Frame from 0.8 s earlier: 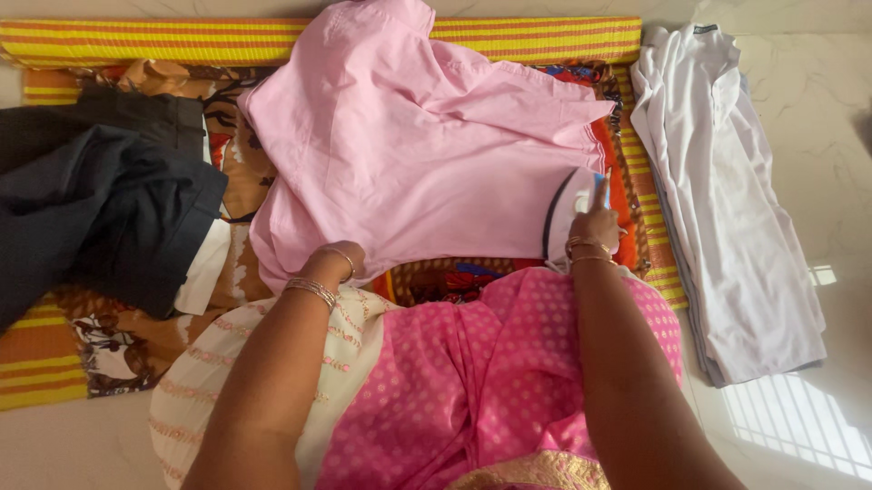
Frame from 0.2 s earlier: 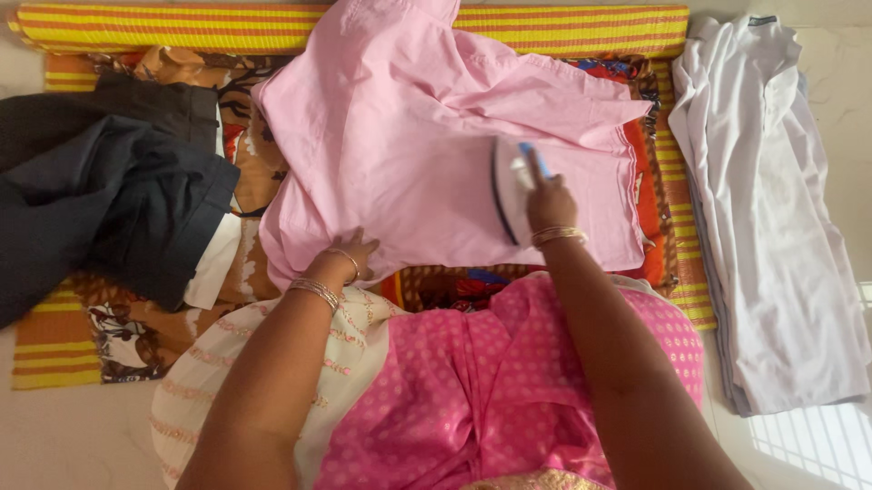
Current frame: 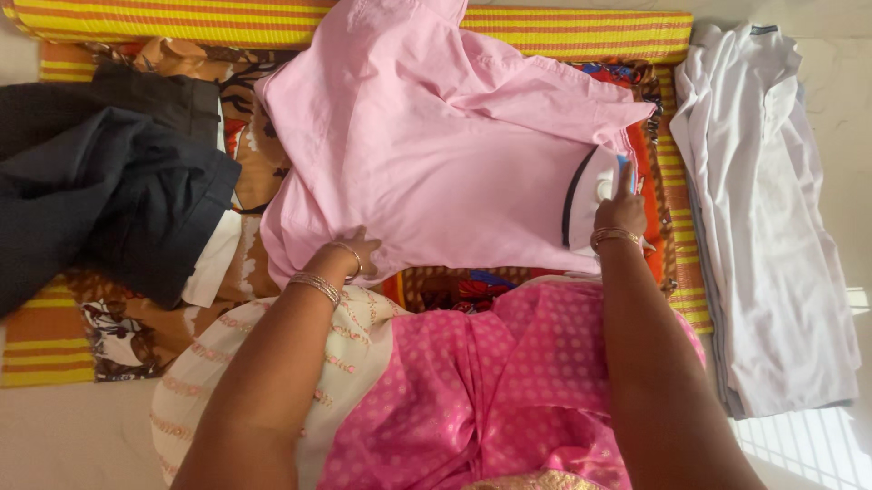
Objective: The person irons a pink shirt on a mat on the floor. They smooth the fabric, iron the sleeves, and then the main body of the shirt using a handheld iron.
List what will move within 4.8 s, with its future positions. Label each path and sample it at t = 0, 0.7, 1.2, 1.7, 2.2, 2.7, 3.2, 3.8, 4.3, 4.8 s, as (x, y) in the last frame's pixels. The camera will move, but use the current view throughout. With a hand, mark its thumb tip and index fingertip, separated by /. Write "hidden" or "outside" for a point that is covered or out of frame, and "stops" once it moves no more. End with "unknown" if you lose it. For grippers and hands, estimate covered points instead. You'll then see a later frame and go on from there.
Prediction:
white and blue iron: (597, 199) (457, 155) (400, 227) (362, 219) (373, 215) (622, 212) (499, 231) (520, 215) (600, 172) (485, 219)
left hand: (374, 276)/(380, 241) (363, 235)/(358, 223) (282, 206)/(271, 205) (267, 175)/(257, 180) (322, 247)/(295, 188) (326, 244)/(298, 192) (420, 216)/(398, 183) (390, 195)/(349, 180) stops
right hand: (604, 199)/(626, 157) (473, 157)/(459, 114) (429, 223)/(395, 198) (387, 220)/(352, 193) (402, 209)/(365, 182) (629, 214)/(654, 171) (525, 236)/(511, 194) (536, 228)/(531, 185) (607, 179)/(621, 132) (511, 226)/(494, 187)

